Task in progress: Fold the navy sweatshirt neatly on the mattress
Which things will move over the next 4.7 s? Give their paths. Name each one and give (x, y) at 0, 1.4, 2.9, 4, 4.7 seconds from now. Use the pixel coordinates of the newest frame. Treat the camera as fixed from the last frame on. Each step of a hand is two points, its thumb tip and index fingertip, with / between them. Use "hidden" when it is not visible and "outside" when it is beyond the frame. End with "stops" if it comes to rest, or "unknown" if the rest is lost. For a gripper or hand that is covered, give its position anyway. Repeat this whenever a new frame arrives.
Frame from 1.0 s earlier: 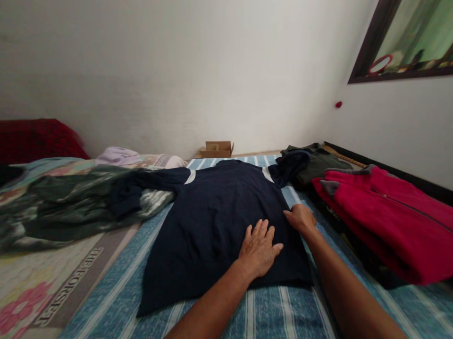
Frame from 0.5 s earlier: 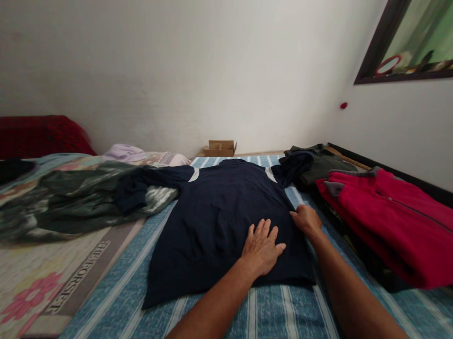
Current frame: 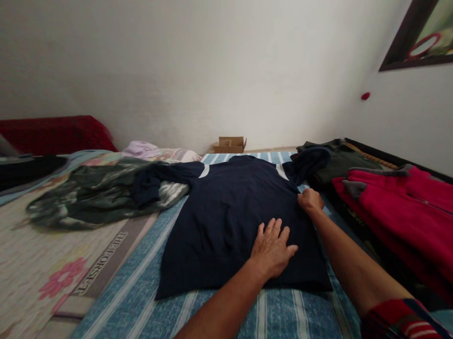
left hand: (299, 247)/(290, 228) (297, 246)/(289, 228) (286, 250)/(282, 235) (249, 217)/(240, 208) (260, 215)/(259, 205)
right hand: (299, 195)/(301, 197) (288, 201)/(289, 198) (272, 216)/(276, 204) (266, 219)/(275, 202) (266, 216)/(273, 201)

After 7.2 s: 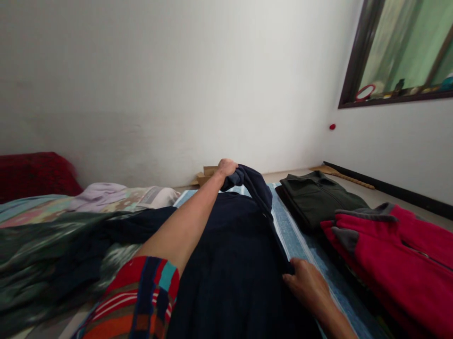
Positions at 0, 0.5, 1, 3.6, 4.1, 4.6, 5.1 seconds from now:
navy sweatshirt: (223, 252) (203, 257) (200, 254) (214, 249) (213, 250) (214, 246) (215, 245)
right hand: (290, 274)/(289, 274) (266, 307)/(255, 293) (257, 301)/(249, 296) unknown

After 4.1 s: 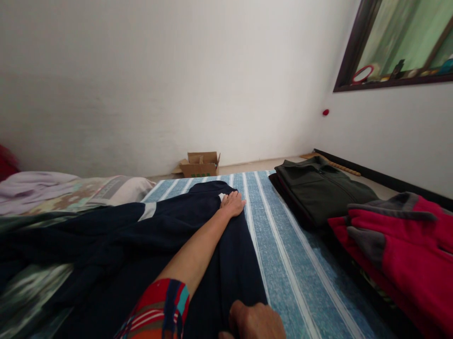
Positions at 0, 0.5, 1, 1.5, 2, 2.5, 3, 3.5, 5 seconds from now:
navy sweatshirt: (193, 256) (191, 256) (193, 254) (193, 257) (190, 259) (180, 295) outside outside outside
left hand: (245, 201)/(242, 199) (220, 196)/(219, 199) (215, 196)/(214, 195) (238, 203)/(235, 201) (244, 215)/(241, 210) (247, 238)/(248, 229) (231, 283)/(228, 278) outside outside

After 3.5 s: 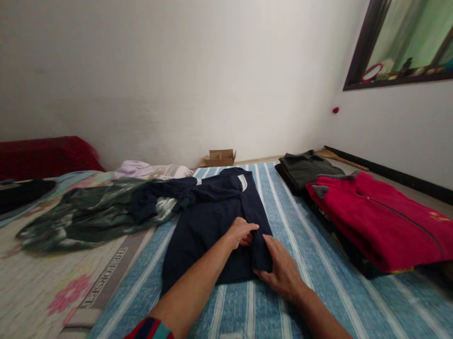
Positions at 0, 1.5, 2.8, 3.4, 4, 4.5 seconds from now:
left hand: (259, 227)/(255, 231) (260, 232)/(264, 230) (251, 221)/(252, 223) (249, 213)/(247, 205) (245, 210)/(248, 200) (243, 206)/(246, 203)
right hand: (261, 269)/(263, 237) (275, 262)/(270, 236) (270, 267)/(253, 248) (267, 265)/(249, 248) (262, 264)/(249, 250) (258, 266)/(247, 253)

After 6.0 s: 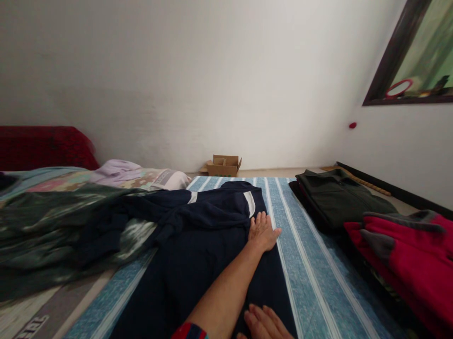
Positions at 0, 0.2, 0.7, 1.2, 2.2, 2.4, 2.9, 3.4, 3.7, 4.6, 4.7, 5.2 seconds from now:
navy sweatshirt: (212, 254) (212, 254) (212, 254) (212, 254) (212, 254) (212, 254) (212, 254) (212, 254) (212, 254) (219, 260) stops
left hand: (280, 228)/(269, 216) (277, 220)/(267, 209) (274, 200)/(262, 194) (277, 216)/(271, 210) outside/(275, 315) outside/(270, 326) outside/(267, 330) outside/(262, 323) outside/(260, 316) outside/(264, 332) outside/(264, 333) outside

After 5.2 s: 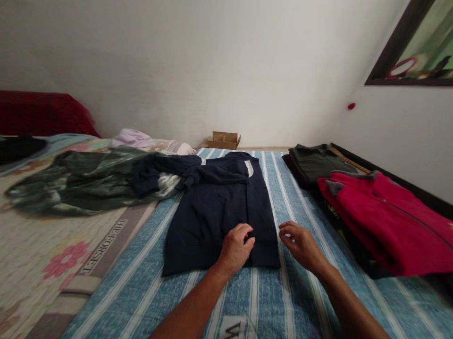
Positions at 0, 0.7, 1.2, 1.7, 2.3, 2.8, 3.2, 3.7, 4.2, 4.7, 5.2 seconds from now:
left hand: (251, 239)/(255, 231) (252, 239)/(256, 233) (252, 239)/(257, 234) (251, 239)/(256, 232) (240, 232)/(246, 230) (238, 239)/(247, 238) (238, 236)/(247, 235) (242, 233)/(247, 231) (241, 237)/(246, 231) (241, 209)/(242, 210) (247, 182)/(245, 183)
right hand: (281, 233)/(278, 240) (272, 232)/(272, 239) (289, 245)/(286, 252) (282, 284)/(268, 291) (257, 227)/(245, 227) (254, 230)/(249, 234) (256, 224)/(249, 228) (251, 226)/(245, 228) (247, 228)/(243, 228) (247, 232)/(244, 235) (246, 234)/(241, 235)

